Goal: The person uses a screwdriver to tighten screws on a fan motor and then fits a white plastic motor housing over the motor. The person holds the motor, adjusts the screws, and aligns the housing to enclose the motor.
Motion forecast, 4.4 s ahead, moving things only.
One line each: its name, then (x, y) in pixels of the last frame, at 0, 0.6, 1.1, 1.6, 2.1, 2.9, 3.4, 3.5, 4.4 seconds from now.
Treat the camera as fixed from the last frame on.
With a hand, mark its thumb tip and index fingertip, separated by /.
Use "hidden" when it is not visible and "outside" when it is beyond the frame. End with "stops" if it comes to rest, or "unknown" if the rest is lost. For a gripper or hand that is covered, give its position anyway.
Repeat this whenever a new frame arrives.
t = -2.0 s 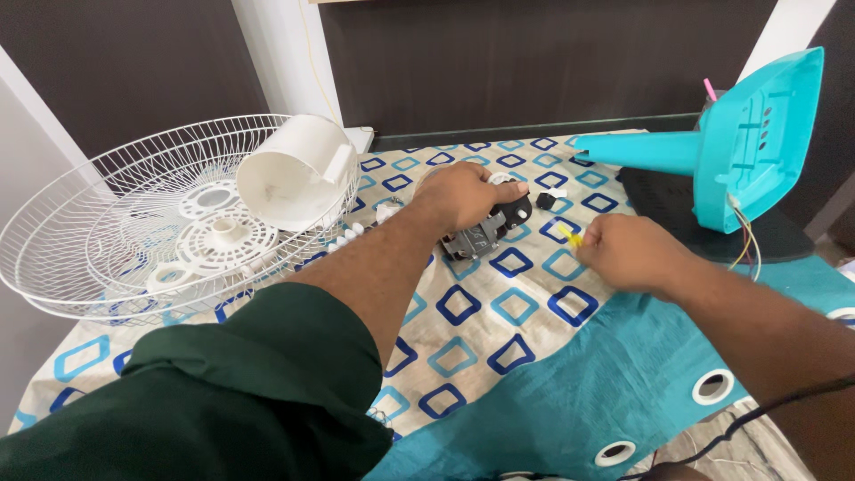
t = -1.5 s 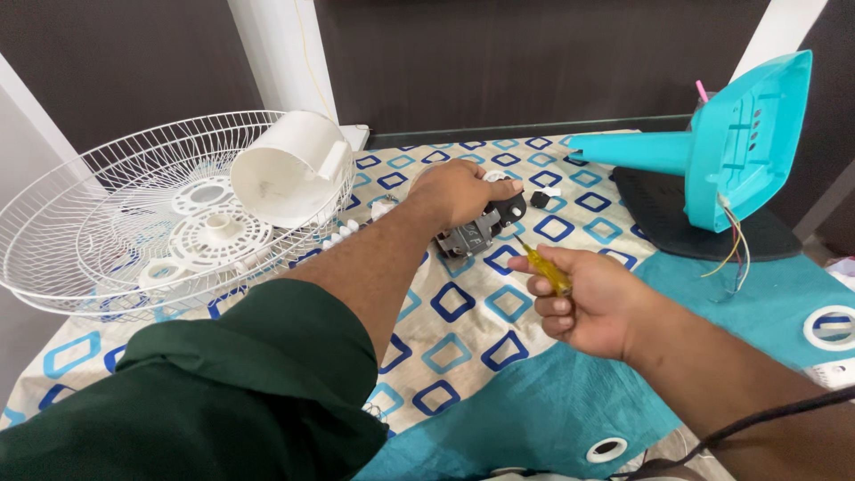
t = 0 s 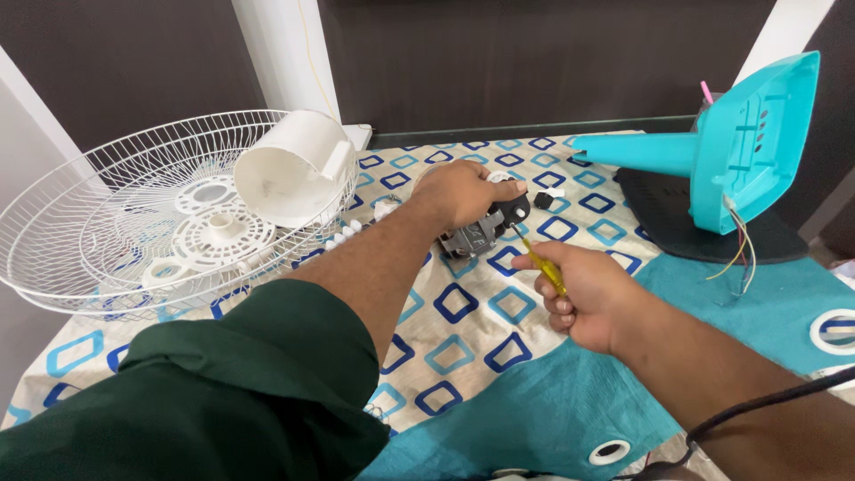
yellow-handled screwdriver: (541, 263) (542, 260) (543, 252) (564, 233) (585, 225) (565, 205) (562, 210) (564, 210) (553, 210)
left hand: (526, 188)/(485, 186) (522, 187)/(484, 197) (523, 186)/(486, 195) (516, 170)/(476, 169) (496, 277)/(483, 189) (484, 281)/(485, 203) (488, 278)/(487, 199) (488, 278)/(483, 200) (485, 272)/(478, 194)
right hand: (539, 246)/(514, 267) (531, 249)/(534, 267) (540, 240)/(537, 262) (569, 244)/(563, 259) (589, 224)/(574, 246) (527, 243)/(536, 210) (522, 239)/(531, 214) (523, 237)/(528, 222) (523, 229)/(535, 233)

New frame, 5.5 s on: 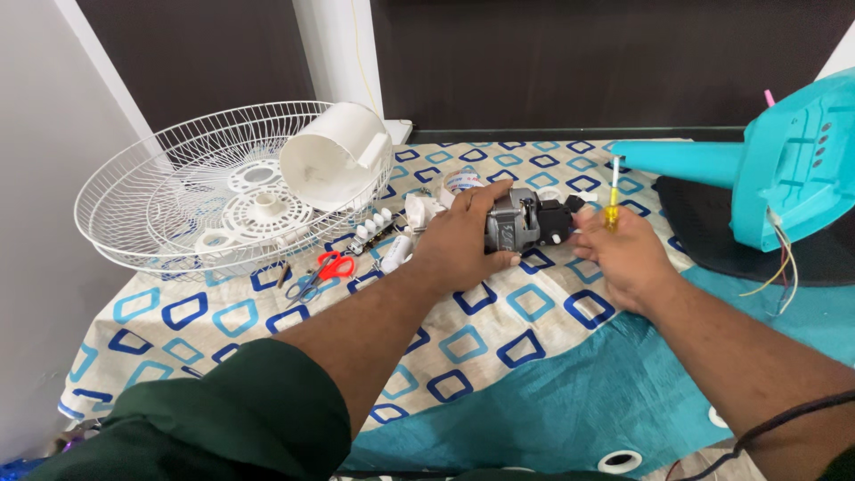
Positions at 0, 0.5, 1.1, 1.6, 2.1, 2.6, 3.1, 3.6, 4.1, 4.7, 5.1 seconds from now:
yellow-handled screwdriver: (613, 206) (626, 221) (630, 247) (635, 279) stops
grey metal fan motor: (516, 222) (509, 221) (505, 218) (515, 237) (527, 244) (533, 263) (539, 261) (546, 262) (548, 264) (542, 259) (537, 271)
left hand: (516, 265)/(506, 181) (461, 243)/(446, 193) (409, 268)/(399, 253) (436, 263)/(419, 222) (458, 246)/(457, 242) (471, 255)/(461, 224) (542, 281)/(498, 224) (550, 287)/(511, 227) (552, 286)/(515, 227) (547, 282)/(504, 225) (541, 270)/(496, 207)
right hand: (584, 213)/(580, 222) (624, 239)/(636, 201) (482, 252)/(527, 180) (508, 271)/(538, 203) (531, 292)/(560, 233) (552, 264)/(575, 256) (540, 221)/(539, 224) (597, 200)/(590, 207) (607, 196)/(580, 227) (630, 208)/(623, 213) (637, 201)/(645, 212)

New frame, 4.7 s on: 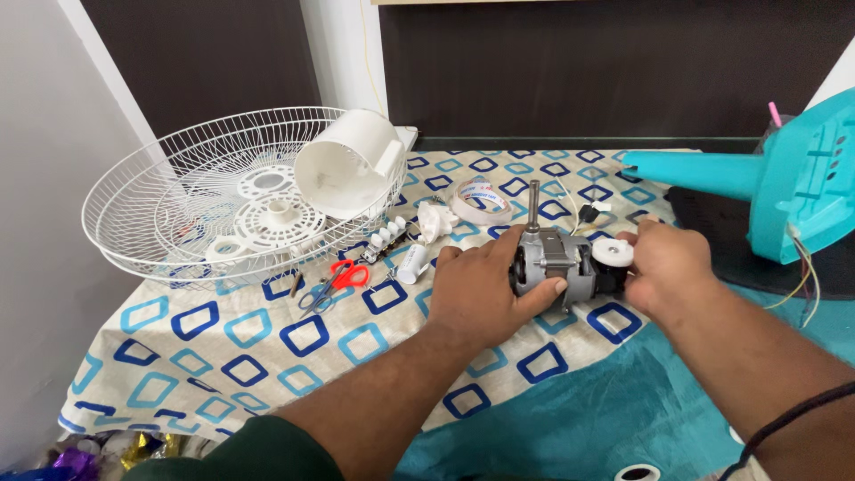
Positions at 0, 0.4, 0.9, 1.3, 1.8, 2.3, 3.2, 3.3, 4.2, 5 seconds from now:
grey metal fan motor: (556, 266) (555, 274) (561, 267) (552, 268) (556, 271) (557, 276) (554, 264) (579, 231) (600, 238) (577, 263)
white plastic motor housing: (349, 164) (349, 164) (349, 164) (355, 162) (429, 120) (416, 211) (390, 197) (385, 194) (483, 211) (483, 197)
left hand: (560, 289)/(516, 232) (555, 277)/(510, 214) (357, 127)/(297, 99) (350, 132)/(319, 159) (365, 116)/(406, 137) (390, 213)/(427, 232) (392, 214)/(401, 235) (390, 214)/(391, 227) (491, 226)/(456, 229) (510, 219)/(442, 214)
right hand: (640, 218)/(633, 223) (650, 211)/(656, 222) (587, 297)/(585, 235) (571, 307)/(576, 248) (568, 311)/(587, 232) (570, 310)/(593, 241) (547, 322)/(570, 229) (550, 259)/(570, 222) (637, 193)/(574, 210) (611, 220)/(563, 230)

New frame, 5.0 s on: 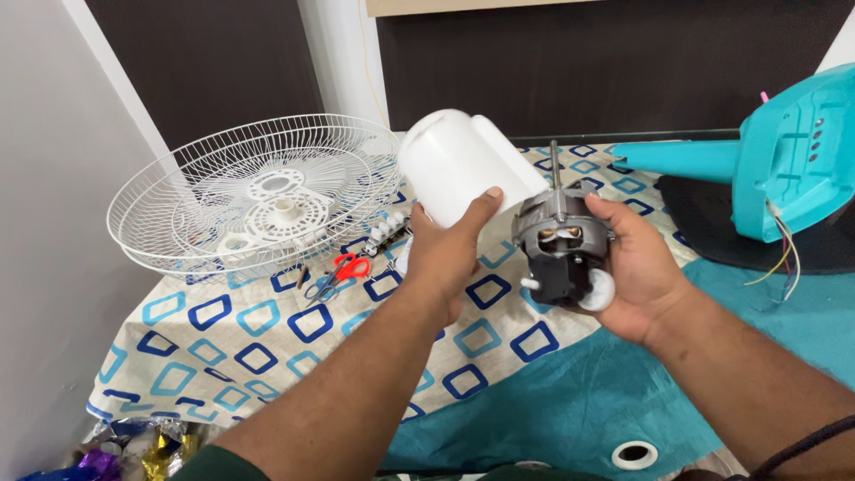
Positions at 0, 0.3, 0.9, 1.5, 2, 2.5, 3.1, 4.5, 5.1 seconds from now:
grey metal fan motor: (561, 238) (561, 222) (573, 205) (573, 198) (560, 196) (550, 191) (548, 178) (566, 232) (574, 195)
white plastic motor housing: (465, 174) (453, 196) (468, 212) (473, 218) (464, 214) (455, 214) (450, 197) (477, 183) (486, 198)
left hand: (495, 198)/(434, 199) (488, 202)/(415, 210) (513, 216)/(453, 219) (516, 216)/(523, 237) (508, 221)/(514, 230) (495, 219)/(502, 233) (489, 202)/(504, 215) (477, 165)/(475, 198) (472, 159)/(504, 188)
right hand: (589, 196)/(547, 208) (602, 199)/(561, 199) (600, 193)/(566, 203) (574, 196)/(559, 190) (613, 190)/(562, 188) (629, 182)/(566, 191) (737, 209)/(582, 171) (596, 206)/(549, 224) (573, 205)/(579, 168)

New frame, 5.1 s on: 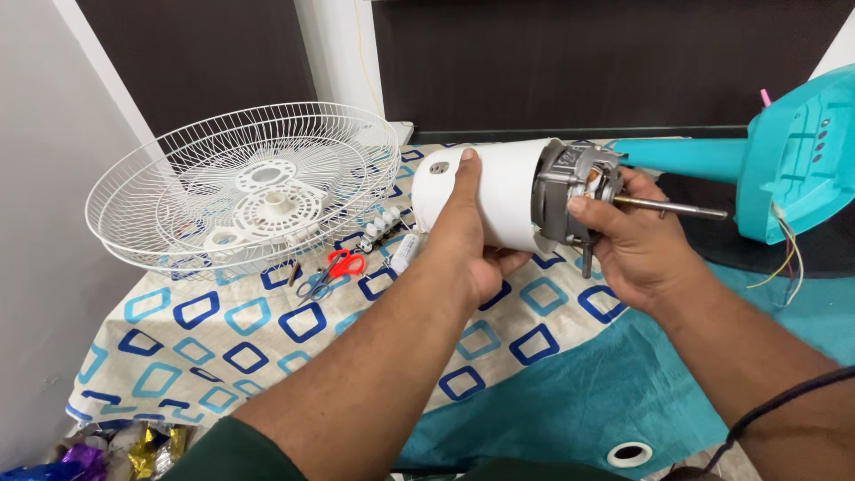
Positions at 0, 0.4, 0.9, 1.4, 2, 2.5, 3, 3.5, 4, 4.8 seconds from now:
grey metal fan motor: (574, 192) (561, 210) (533, 219) (535, 221) hidden hidden hidden (551, 247) hidden hidden
white plastic motor housing: (484, 194) (495, 205) (480, 205) (476, 194) (510, 199) (508, 202) (517, 205) (506, 201) (522, 208) (533, 210)
left hand: (470, 153)/(502, 183) (478, 165)/(513, 196) (457, 173)/(494, 203) (468, 181)/(467, 196) (504, 199)/(482, 198) (514, 204)/(487, 197) (527, 211)/(500, 200) (491, 188)/(500, 197) (526, 210)/(499, 203) (546, 234)/(500, 199)
right hand: (573, 203)/(580, 165) (547, 234)/(566, 184) (542, 262)/(548, 186) (547, 249)/(544, 242) (529, 205)/(552, 242) (566, 193)/(555, 256) (563, 199)/(556, 246) (560, 223)/(559, 262) (568, 225)/(553, 249) (608, 220)/(573, 255)

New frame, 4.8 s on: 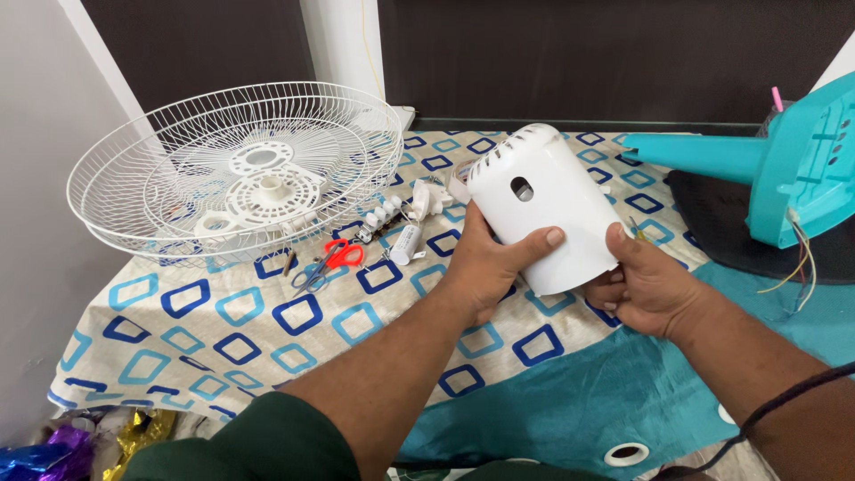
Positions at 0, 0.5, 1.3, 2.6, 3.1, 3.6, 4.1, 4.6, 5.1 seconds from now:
grey metal fan motor: hidden (553, 224) (560, 241) (533, 250) (535, 248) (549, 254) (550, 254) stops
white plastic motor housing: (544, 207) (469, 179) (507, 182) (476, 174) (468, 175) (469, 178) (486, 176) stops
left hand: (559, 234)/(510, 195) (444, 178)/(476, 184) (491, 189)/(485, 186) (436, 178)/(495, 182) (427, 182)/(492, 179) (429, 179)/(494, 178) (449, 178)/(497, 187) stops
right hand: (622, 222)/(582, 255) (602, 218)/(577, 264) (611, 216)/(575, 269) (515, 287)/(568, 207) (513, 273)/(543, 195) (531, 268)/(554, 203) (531, 266)/(554, 204) (532, 266)/(554, 204) (544, 235)/(547, 198)

